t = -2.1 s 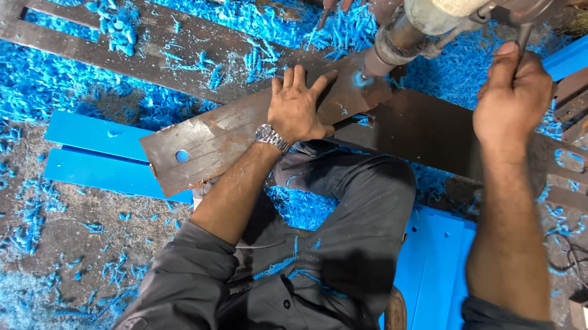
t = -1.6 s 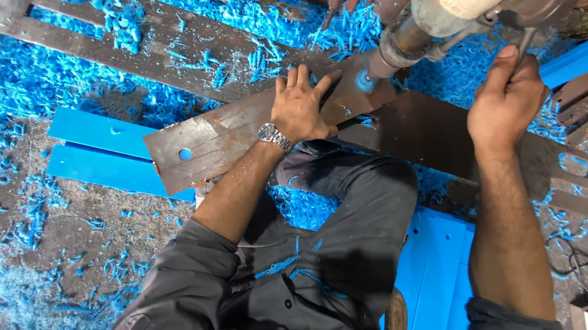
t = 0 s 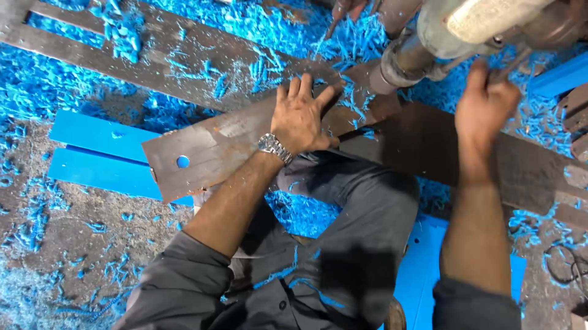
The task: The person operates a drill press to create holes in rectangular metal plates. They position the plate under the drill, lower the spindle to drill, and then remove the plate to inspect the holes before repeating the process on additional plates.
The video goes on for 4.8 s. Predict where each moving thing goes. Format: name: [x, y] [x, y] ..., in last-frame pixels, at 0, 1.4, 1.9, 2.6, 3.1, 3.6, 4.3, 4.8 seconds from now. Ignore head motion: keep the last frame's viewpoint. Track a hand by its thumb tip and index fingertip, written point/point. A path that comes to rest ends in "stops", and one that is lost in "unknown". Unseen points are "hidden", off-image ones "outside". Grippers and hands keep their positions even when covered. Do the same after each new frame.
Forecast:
rusty metal plate with two holes: [262, 131] [260, 128] [241, 173] [225, 191] [317, 130] [379, 233] [248, 167] [244, 168]
drill press feed handle: [513, 64] [490, 90] stops
blue plastic block: hidden hidden hidden [226, 165] [416, 64] [415, 197] hidden hidden
left hand: [333, 146]/[339, 85] [323, 152]/[340, 92] [300, 212]/[341, 183] [300, 250]/[327, 246] [301, 241]/[254, 196] [292, 252]/[333, 222] [227, 215]/[250, 159] [252, 203]/[270, 148]
right hand: [480, 65]/[477, 92] outside [455, 153]/[449, 155] [241, 205]/[266, 183] [293, 205]/[311, 192] [373, 248]/[391, 228] [291, 168]/[285, 161] [309, 182]/[298, 178]

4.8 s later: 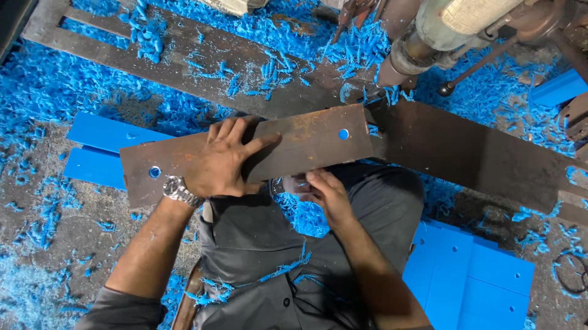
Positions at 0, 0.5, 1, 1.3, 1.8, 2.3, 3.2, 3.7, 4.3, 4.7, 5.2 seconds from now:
rusty metal plate with two holes: [253, 154] [246, 155] [248, 154] [267, 146] [275, 133] [260, 129] [261, 132] [270, 128] [275, 130] stops
drill press feed handle: [480, 62] [480, 62] [488, 82] [550, 94] [585, 94] [583, 73] [581, 83] [580, 91] [526, 111] [525, 111] [520, 107]
left hand: [259, 190]/[277, 135] [311, 177]/[327, 124] [286, 183]/[302, 128] [310, 175]/[327, 120] [322, 157]/[335, 101] [310, 145]/[315, 89] [315, 154]/[324, 97] [323, 148]/[332, 94] [339, 144]/[344, 91] stops
right hand: [313, 174]/[303, 172] [443, 124]/[452, 116] [427, 123]/[446, 112] [532, 152]/[553, 138] outside/[579, 170] outside outside/[575, 180] outside/[574, 149] [479, 163]/[488, 155] [464, 157]/[462, 153] [457, 150]/[452, 156]

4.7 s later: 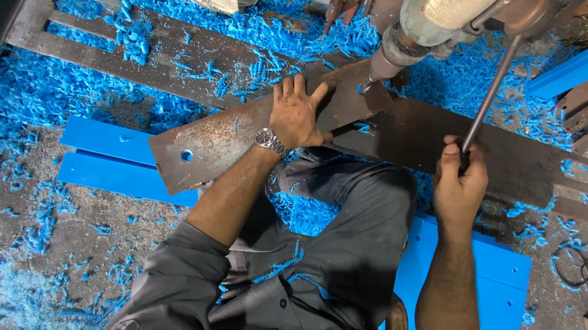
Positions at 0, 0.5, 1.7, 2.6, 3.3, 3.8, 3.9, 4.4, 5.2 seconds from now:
drill press feed handle: [491, 94] [485, 90] [480, 88] [475, 84] [475, 80] [472, 74] [473, 76] [472, 67] [464, 58]
right hand: [449, 146]/[448, 143] [442, 140]/[438, 146] [436, 132]/[440, 142] [433, 123]/[440, 125] [429, 115]/[444, 112] [427, 105]/[441, 106] [427, 103]/[441, 103] [429, 87]/[450, 85] [439, 59]/[461, 45]

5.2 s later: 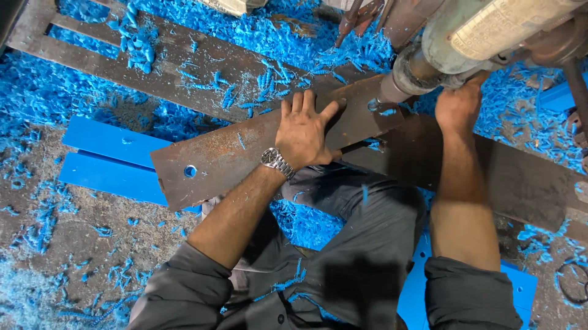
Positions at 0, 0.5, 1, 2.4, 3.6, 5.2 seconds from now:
drill press feed handle: [482, 78] [493, 77] [515, 67] [541, 93] [537, 98] [522, 87]
left hand: [336, 156]/[341, 100] [337, 158]/[342, 101] [336, 159]/[339, 105] [336, 159]/[340, 104] [338, 160]/[339, 104] [339, 166]/[337, 111]
right hand: [456, 77]/[480, 64] [446, 58]/[462, 42] [470, 47]/[482, 32] [515, 93]/[503, 120] [514, 95]/[499, 117] [507, 79]/[491, 99]

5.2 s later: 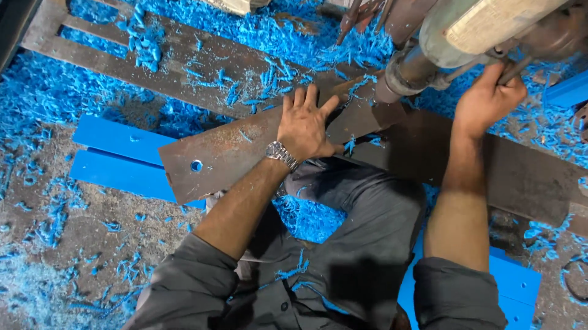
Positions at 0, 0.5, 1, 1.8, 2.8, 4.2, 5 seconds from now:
rusty metal plate with two holes: [273, 138] [275, 140] [273, 157] [287, 268] [291, 268] [314, 221] [303, 216]
drill press feed handle: [514, 71] [480, 121] [480, 121] [480, 121] [480, 121] [480, 121] hidden
left hand: [340, 154]/[336, 100] [339, 156]/[338, 104] [328, 179]/[340, 131] [337, 306]/[366, 263] [267, 200]/[266, 179] [182, 213]/[171, 202] [271, 277]/[266, 250]

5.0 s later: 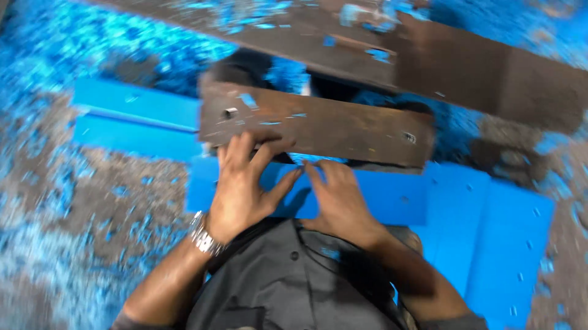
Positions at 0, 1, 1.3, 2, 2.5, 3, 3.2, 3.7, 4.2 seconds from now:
rusty metal plate with two holes: [315, 127] [315, 127] [315, 127] [315, 127] [285, 122] [268, 125] [272, 131] [298, 144] [286, 122]
blue plastic block: [308, 194] [513, 257] [502, 249] hidden hidden hidden hidden hidden hidden
blue plastic block: [136, 104] [136, 104] [136, 104] [136, 104] [136, 104] [136, 104] [118, 127] [63, 158] [145, 235]
left hand: [292, 173]/[286, 140] [379, 208]/[387, 184] [370, 210]/[378, 189] [278, 174]/[272, 157] [217, 163]/[210, 154] [215, 134]/[217, 122] [201, 166]/[208, 130] [69, 177]/outside [290, 263]/[288, 169]
right hand: [305, 221]/[307, 161] [492, 260]/[537, 265] [488, 254]/[514, 254] [482, 203]/[499, 201] [223, 140]/[220, 111] [216, 140]/[214, 120] [219, 142]/[216, 124] [227, 143]/[225, 130] [367, 132]/[370, 127]

